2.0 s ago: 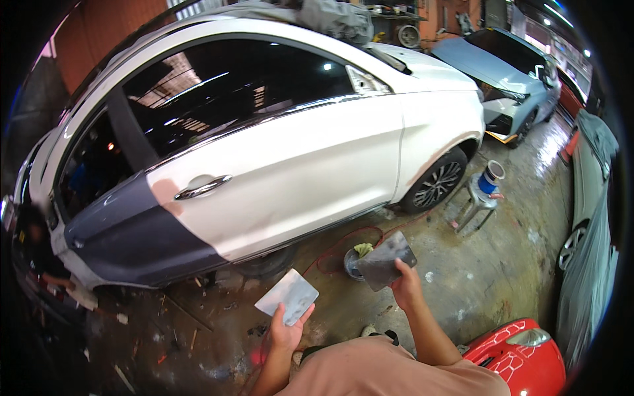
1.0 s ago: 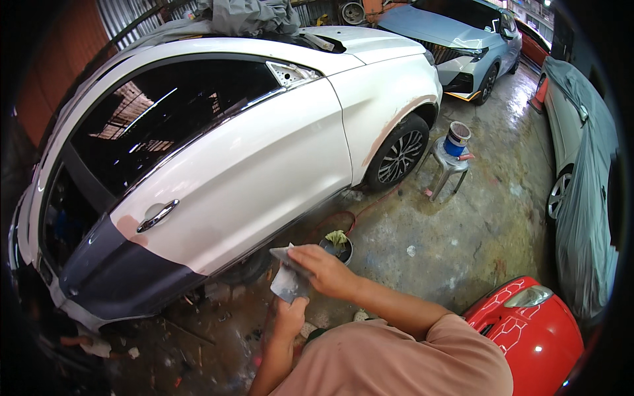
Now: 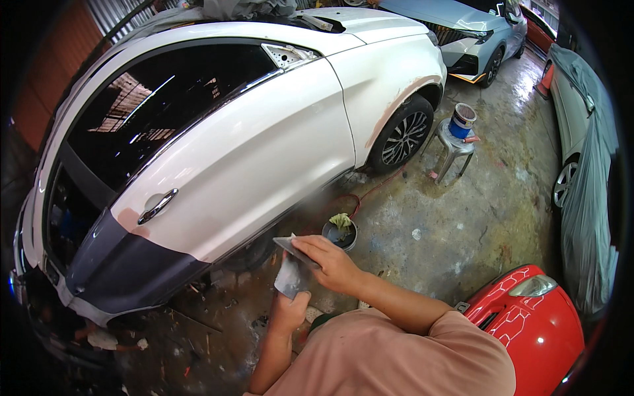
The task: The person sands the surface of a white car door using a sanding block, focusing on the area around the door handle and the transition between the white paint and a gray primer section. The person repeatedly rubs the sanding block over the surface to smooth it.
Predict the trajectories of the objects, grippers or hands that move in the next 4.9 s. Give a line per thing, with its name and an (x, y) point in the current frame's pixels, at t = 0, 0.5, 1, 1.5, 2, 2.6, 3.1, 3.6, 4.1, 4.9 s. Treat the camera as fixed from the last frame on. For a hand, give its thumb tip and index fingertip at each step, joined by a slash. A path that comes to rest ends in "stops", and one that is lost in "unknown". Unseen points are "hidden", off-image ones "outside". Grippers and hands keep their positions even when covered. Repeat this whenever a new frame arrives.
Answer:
light silver metal putty scraper: (290, 276) (282, 263) (276, 267) (276, 280) (275, 279) (284, 290) (275, 273) (287, 295) (289, 273) (288, 300)
dark steel putty scraper: (295, 250) (289, 289) (279, 307) (277, 295) (273, 316) (289, 273) (286, 293) (294, 278) (288, 289) (317, 257)
left hand: (302, 287)/(287, 259) (295, 295)/(280, 258) (298, 287)/(273, 256) (292, 300)/(273, 274) (293, 306)/(273, 279) (304, 304)/(280, 271) (297, 298)/(280, 274) (282, 287)/(271, 270) (304, 303)/(299, 283) (273, 303)/(281, 291)
right hand: (311, 274)/(292, 254) (301, 289)/(282, 273) (291, 314)/(273, 293) (293, 310)/(272, 294) (295, 312)/(274, 297) (297, 281)/(289, 262) (293, 294)/(284, 279) (300, 284)/(290, 274) (300, 300)/(291, 289) (319, 271)/(313, 254)

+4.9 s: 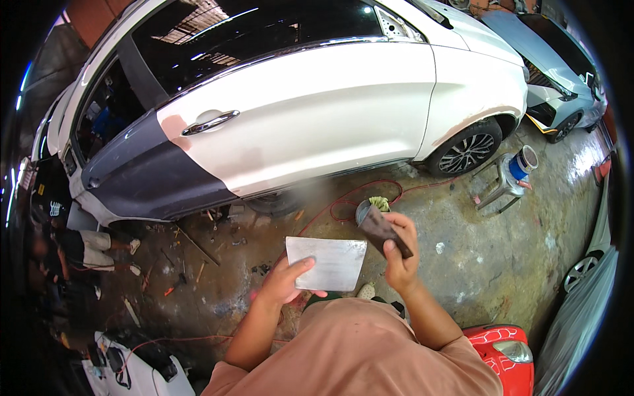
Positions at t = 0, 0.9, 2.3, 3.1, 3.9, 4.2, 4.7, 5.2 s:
light silver metal putty scraper: (326, 263) (361, 253) (322, 244) (371, 222) (326, 246) (294, 263) (265, 251) (237, 265)
dark steel putty scraper: (383, 232) (385, 205) (395, 235) (333, 231) (334, 222) (310, 226) (262, 259) (254, 231)
left hand: (311, 261)/(321, 252) (353, 270)/(355, 249) (301, 262)/(313, 246) (338, 250)/(342, 236) (340, 254)/(327, 225) (306, 247)/(304, 218) (270, 272)/(265, 235) (248, 262)/(254, 229)
right hand: (379, 246)/(381, 227) (392, 191)/(395, 184) (404, 233)/(401, 227) (371, 252)/(355, 255) (337, 261)/(330, 236) (299, 286)/(280, 265) (275, 271)/(261, 248) (244, 284)/(227, 264)

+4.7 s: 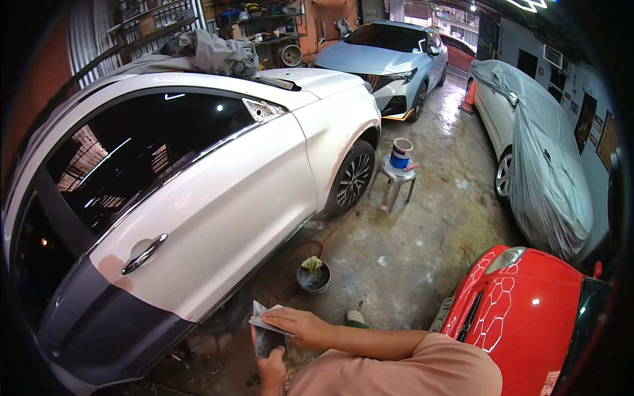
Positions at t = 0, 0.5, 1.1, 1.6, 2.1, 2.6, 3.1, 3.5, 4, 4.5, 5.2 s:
light silver metal putty scraper: (267, 326) (256, 348) (267, 331) (282, 319) (282, 342) (284, 354) (291, 296) (307, 338) (284, 345) (270, 332) (294, 308)
dark steel putty scraper: (266, 339) (245, 319) (259, 342) (279, 337) (275, 322) (271, 325) (297, 348) (257, 343) (267, 345) (272, 337) (281, 346)
left hand: (281, 343)/(255, 319) (259, 345)/(243, 319) (275, 353)/(243, 326) (296, 350)/(264, 320) (296, 350)/(268, 321) (296, 351)/(269, 320) (299, 361)/(289, 333) (242, 348)/(248, 337) (269, 341)/(255, 329) (288, 347)/(270, 327) (266, 348)/(274, 339)
right hand: (285, 337)/(264, 323) (272, 361)/(248, 350) (275, 347)/(257, 335) (284, 334)/(273, 321) (291, 343)/(277, 333) (291, 347)/(278, 336) (293, 305)/(283, 294) (311, 343)/(294, 334) (290, 347)/(278, 332) (283, 350)/(266, 337) (298, 314)/(286, 301)

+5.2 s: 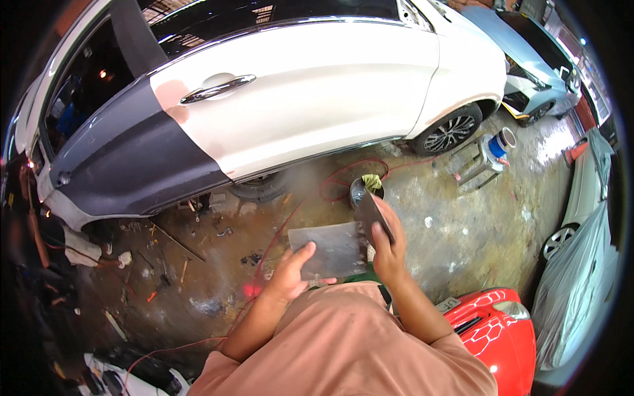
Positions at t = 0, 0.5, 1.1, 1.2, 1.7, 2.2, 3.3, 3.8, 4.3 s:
light silver metal putty scraper: (374, 218) (387, 231) (343, 207) (364, 200) (364, 191) (347, 244) (377, 244) (387, 240) (398, 233)
dark steel putty scraper: (328, 251) (322, 234) (327, 231) (329, 228) (339, 244) (312, 210) (345, 226) (358, 219) (375, 206)
left hand: (312, 246)/(324, 239) (314, 249)/(321, 230) (310, 251)/(324, 220) (317, 252)/(323, 223) (336, 256)/(337, 242) (314, 232)/(317, 221) (309, 233)/(319, 232) (294, 226)/(296, 220) (292, 229)/(292, 222)
right hand: (374, 227)/(371, 205) (380, 243)/(374, 218) (356, 233)/(351, 210) (365, 210)/(367, 194) (370, 169)/(374, 162) (349, 222)/(345, 217) (377, 220)/(376, 219) (391, 219)/(390, 217) (410, 216)/(402, 211)

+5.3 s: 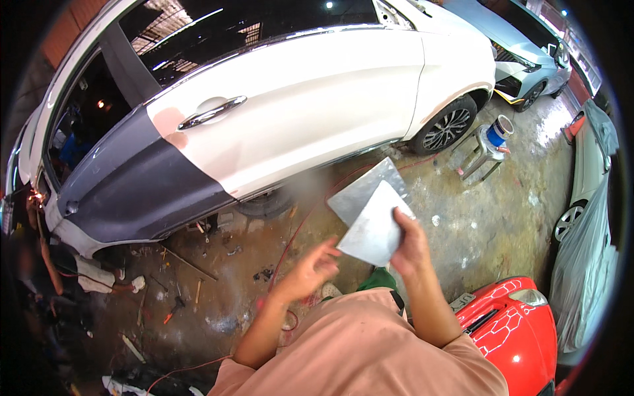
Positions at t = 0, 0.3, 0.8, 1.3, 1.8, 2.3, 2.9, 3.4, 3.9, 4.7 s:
light silver metal putty scraper: (376, 226) (336, 237) (329, 246) (325, 250) (335, 244) (327, 240) (325, 248) (343, 223) (322, 260) (197, 243)
dark steel putty scraper: (363, 192) (371, 192) (348, 238) (348, 227) (352, 240) (339, 249) (356, 224) (369, 242) (354, 261) (212, 248)
left hand: (332, 266)/(333, 247) (331, 253)/(327, 226) (345, 258)/(329, 222) (332, 262)/(324, 235) (342, 258)/(341, 230) (337, 264)/(334, 230) (326, 252)/(327, 238) (336, 258)/(343, 258) (264, 240)/(272, 249) (206, 257)/(215, 254)
right hand: (396, 211)/(385, 204) (387, 206)/(385, 196) (342, 263)/(336, 234) (348, 236)/(346, 215) (347, 259)/(338, 233) (340, 250)/(334, 229) (361, 210)/(371, 190) (376, 223)/(370, 217) (354, 243)/(351, 240) (215, 233)/(215, 239)

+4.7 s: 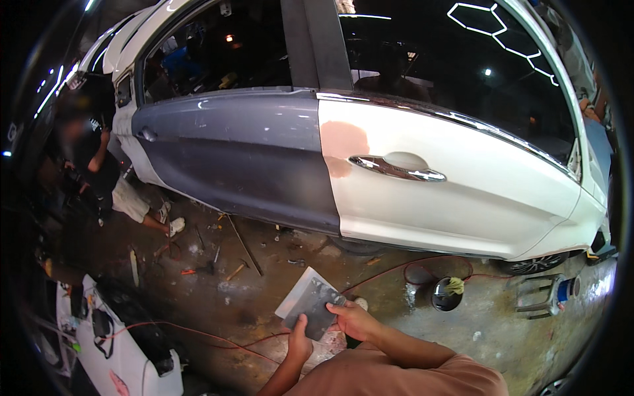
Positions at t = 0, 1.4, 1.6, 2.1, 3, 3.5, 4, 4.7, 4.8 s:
light silver metal putty scraper: (300, 294) (286, 251) (293, 254) (317, 256) (358, 243) (401, 224) (440, 215) (479, 223) (501, 214)
dark steel putty scraper: (316, 310) (284, 263) (289, 265) (310, 265) (349, 253) (389, 231) (427, 223) (463, 222) (487, 217)
white car front door: (461, 148) (471, 164) (478, 197) (518, 336) (491, 342) (524, 376) (519, 387) (529, 241) (529, 241)
left hand: (303, 316)/(311, 311) (279, 256)/(281, 263) (286, 260)/(290, 267) (307, 261)/(305, 267) (348, 245)/(348, 253) (386, 226)/(385, 234) (424, 212)/(432, 219) (459, 209)/(470, 222) (458, 224)/(468, 238)
right hand: (332, 304)/(324, 303) (400, 200)/(401, 197) (401, 252)/(404, 249) outside unknown

